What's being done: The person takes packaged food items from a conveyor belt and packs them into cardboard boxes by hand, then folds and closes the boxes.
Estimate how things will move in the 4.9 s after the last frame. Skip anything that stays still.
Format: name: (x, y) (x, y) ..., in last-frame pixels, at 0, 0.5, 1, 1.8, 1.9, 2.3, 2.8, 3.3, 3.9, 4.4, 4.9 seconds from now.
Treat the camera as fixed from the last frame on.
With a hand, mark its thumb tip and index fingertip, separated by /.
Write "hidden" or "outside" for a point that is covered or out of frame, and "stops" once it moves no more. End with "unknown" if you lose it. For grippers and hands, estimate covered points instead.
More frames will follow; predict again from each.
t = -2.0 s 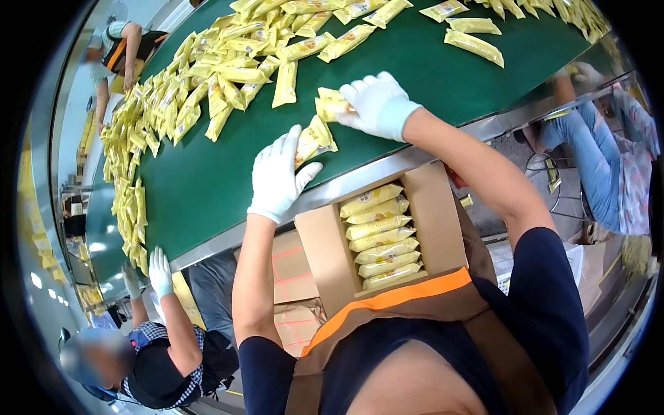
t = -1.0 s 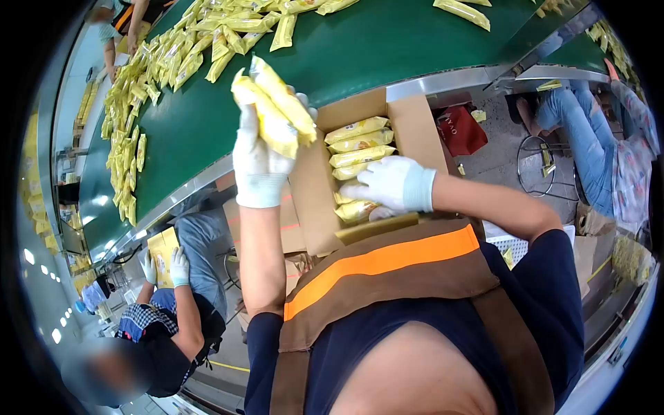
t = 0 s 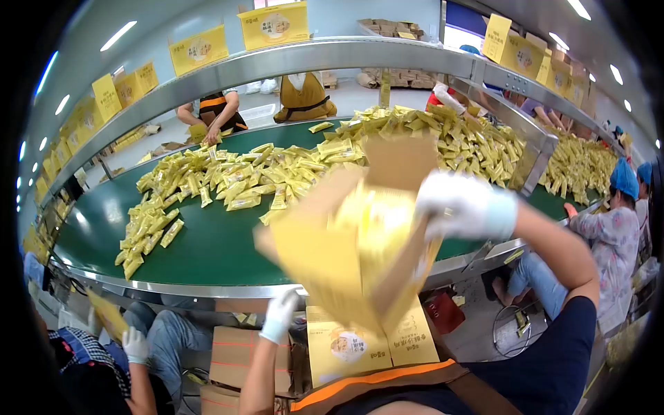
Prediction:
yellow cardboard box: (358, 237) (347, 21) hidden hidden hidden hidden hidden hidden hidden hidden hidden
yellow cardboard box: (368, 344) (368, 344) (368, 344) (378, 338) (376, 337) (371, 337) (367, 336) (382, 342) (381, 350) (402, 328) (396, 334)
left hand: (297, 296)/(303, 295) (338, 332)/(323, 315) (325, 327)/(309, 314) (337, 336)/(324, 325) (335, 332)/(321, 322) (320, 338)/(289, 312) (298, 318)/(301, 302) (369, 340)/(390, 328) (380, 335)/(368, 314) (368, 369)/(365, 353) (375, 328)/(376, 305)
right hand: (430, 237)/(425, 217) outside (394, 280)/(387, 274) (427, 318)/(425, 311) (426, 322)/(427, 311) (427, 296)/(432, 264) (415, 284)/(418, 285) (399, 321)/(387, 305) (440, 325)/(429, 328) (437, 357)/(430, 343) (412, 347)/(413, 322)

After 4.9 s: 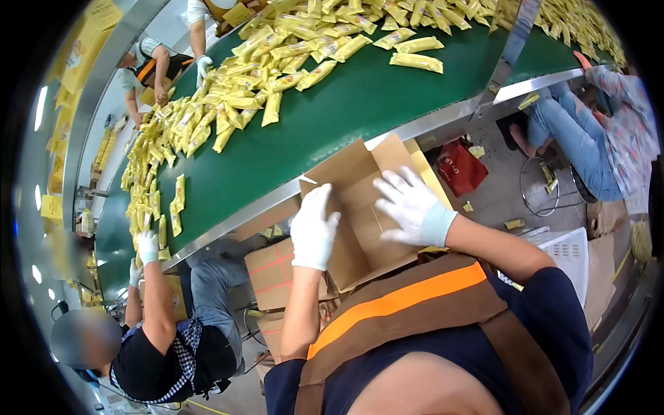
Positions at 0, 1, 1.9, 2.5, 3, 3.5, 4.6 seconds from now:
yellow cardboard box: (368, 216) (398, 179) stops
bunch of yellow snack packets: hidden (391, 73) (391, 73) (348, 136) (422, 73) (419, 77) (419, 80)
bunch of yellow snack packets: hidden hidden hidden hidden (305, 108) (280, 120) (324, 129)
left hand: (336, 215)/(327, 187) (237, 113)/(221, 116) (300, 115)/(284, 97) (321, 106)/(315, 102) (317, 135)/(322, 110) (289, 134)/(269, 117) (328, 146)/(315, 129)
right hand: (387, 231)/(381, 198) (379, 32)/(384, 29) (292, 69)/(291, 58) (360, 129)/(359, 115) (426, 77)/(420, 58) (420, 81)/(427, 66) (418, 90)/(416, 63)

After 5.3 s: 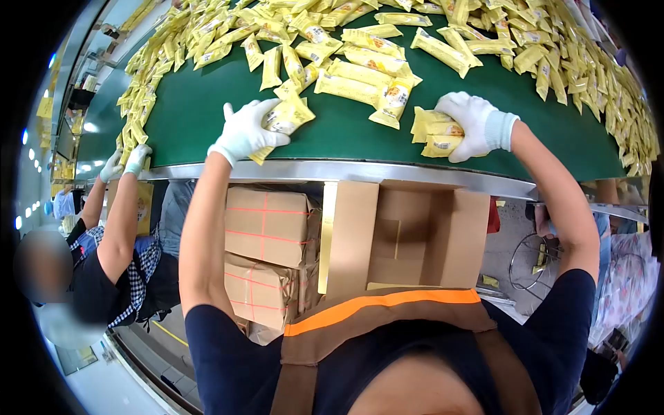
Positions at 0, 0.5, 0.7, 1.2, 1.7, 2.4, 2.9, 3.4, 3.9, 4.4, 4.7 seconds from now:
bunch of yellow snack packets: (438, 133) (473, 141) (473, 141) (484, 134) (497, 134) (392, 271) (421, 257) (428, 261) stops
bunch of yellow snack packets: (282, 120) (303, 130) (356, 109) (368, 125) (364, 139) (440, 225) (438, 216) stops
bunch of yellow snack packets: hidden hidden hidden hidden hidden hidden hidden (450, 50) (477, 98) (488, 115) (462, 88)
bunch of yellow snack packets: hidden hidden hidden hidden hidden hidden hidden hidden (414, 136) (409, 134) (394, 131)
left hand: (289, 143)/(280, 107) (312, 153)/(288, 106) (358, 137)/(354, 71) (366, 153)/(364, 100) (360, 170)/(359, 103) (417, 245)/(452, 211) (428, 244)/(443, 233) (378, 51)/(360, 34) (422, 157)/(420, 123) (389, 152)/(403, 116) (377, 144)/(385, 116)
right hand: (454, 156)/(441, 115) (482, 169)/(482, 123) (483, 170)/(484, 124) (491, 162)/(499, 120) (490, 155)/(502, 107) (406, 292)/(388, 259) (427, 290)/(416, 278) (452, 30)/(467, 23) (481, 98)/(496, 93) (499, 136)/(507, 121) (458, 77)/(465, 76)

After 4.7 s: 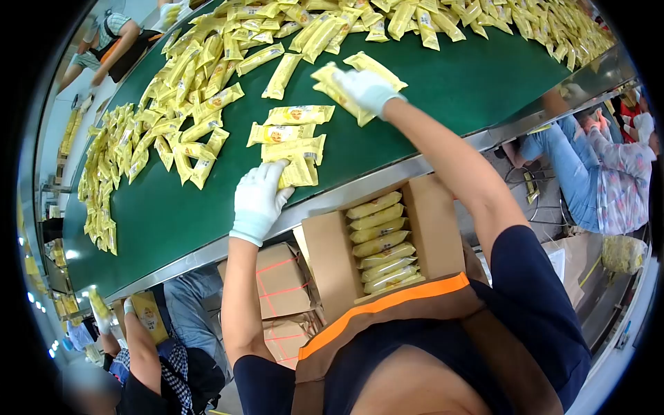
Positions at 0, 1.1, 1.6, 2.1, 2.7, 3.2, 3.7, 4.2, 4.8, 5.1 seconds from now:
bunch of yellow snack packets: (344, 91) (388, 100) (347, 95) (342, 111) (387, 118) (395, 115) (398, 258) (389, 282) (403, 258) (403, 258)
bunch of yellow snack packets: (297, 172) (260, 200) (256, 182) (274, 195) (245, 147) (288, 153) (284, 180) (402, 221) (395, 210) (395, 210)
bunch of yellow snack packets: hidden hidden hidden hidden hidden hidden hidden hidden (304, 38) (303, 69)
bunch of yellow snack packets: hidden hidden hidden hidden hidden hidden hidden hidden (201, 152) (250, 118)
left hand: (288, 191)/(282, 164) (267, 226)/(246, 187) (266, 197)/(251, 166) (280, 220)/(268, 178) (250, 146)/(218, 127) (300, 173)/(261, 134) (316, 208)/(284, 151) (396, 235)/(408, 199) (204, 162)/(174, 156) (248, 140)/(237, 118)
right hand: (333, 85)/(344, 77) (388, 115)/(386, 78) (326, 100)/(327, 106) (349, 142)/(349, 103) (395, 144)/(390, 105) (413, 144)/(407, 103) (414, 255)/(387, 247) (401, 294)/(376, 281) (319, 33)/(313, 21) (297, 66)/(295, 47)

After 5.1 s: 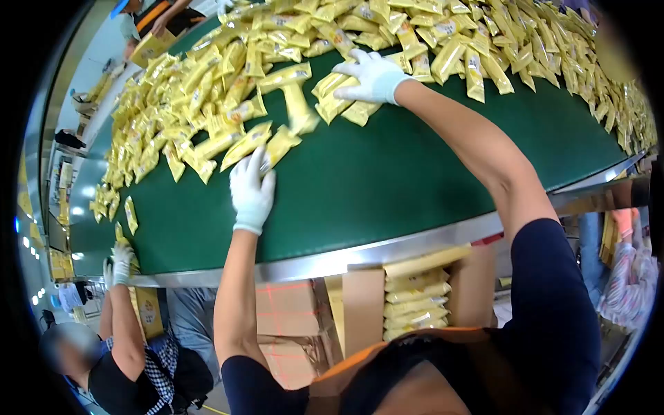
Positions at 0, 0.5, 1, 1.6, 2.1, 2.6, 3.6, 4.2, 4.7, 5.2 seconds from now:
yellow cardboard box: (417, 299) (417, 299) (417, 299) (417, 299) (417, 299) (417, 299) (437, 293) hidden hidden hidden
yellow cardboard box: (328, 314) (328, 314) (328, 314) (328, 314) (328, 314) (328, 314) (328, 314) (328, 314) (403, 303) (411, 329)
bunch of yellow snack packets: (344, 99) (439, 183) (458, 168) (412, 171) (411, 339) (438, 351) (439, 351) hidden hidden hidden
bunch of yellow snack packets: (276, 148) (310, 194) (344, 191) (345, 217) (320, 286) (449, 299) (460, 305) hidden hidden hidden
left hand: (271, 173)/(261, 146) (307, 222)/(290, 187) (327, 217)/(325, 179) (340, 239)/(342, 200) (275, 282)/(329, 262) (447, 304)/(463, 284) (373, 302)/(374, 282) (369, 289)/(339, 272) (376, 288)/(352, 272) (381, 304)/(377, 288)
right hand: (338, 95)/(338, 68) (457, 198)/(460, 144) (474, 189)/(476, 169) (426, 189)/(412, 151) (433, 342)/(408, 333) (473, 341)/(469, 330) (501, 350)/(503, 350) unknown

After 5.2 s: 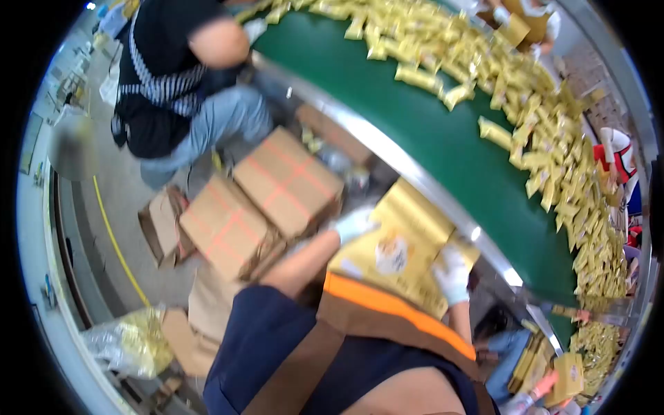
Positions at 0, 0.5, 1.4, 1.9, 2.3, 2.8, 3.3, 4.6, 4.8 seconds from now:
yellow cardboard box: (405, 249) (439, 295) (560, 292) (520, 276) (469, 258) (447, 236) (455, 229) (454, 214) (454, 214)
left hand: (381, 227)/(386, 216) (376, 241)/(382, 224) (441, 125)/(488, 187) (520, 228)/(518, 217) (450, 201)/(441, 197) (360, 208)/(367, 210) (411, 195)/(431, 182) (452, 94)/(450, 69) (482, 125)/(479, 106)
right hand: (433, 266)/(444, 249) (478, 285)/(493, 270) (476, 251)/(477, 255) (483, 258)/(478, 257) (482, 270)/(477, 259) (449, 285)/(444, 269) (438, 243)/(441, 230) (542, 114)/(541, 118) (513, 107)/(514, 104)

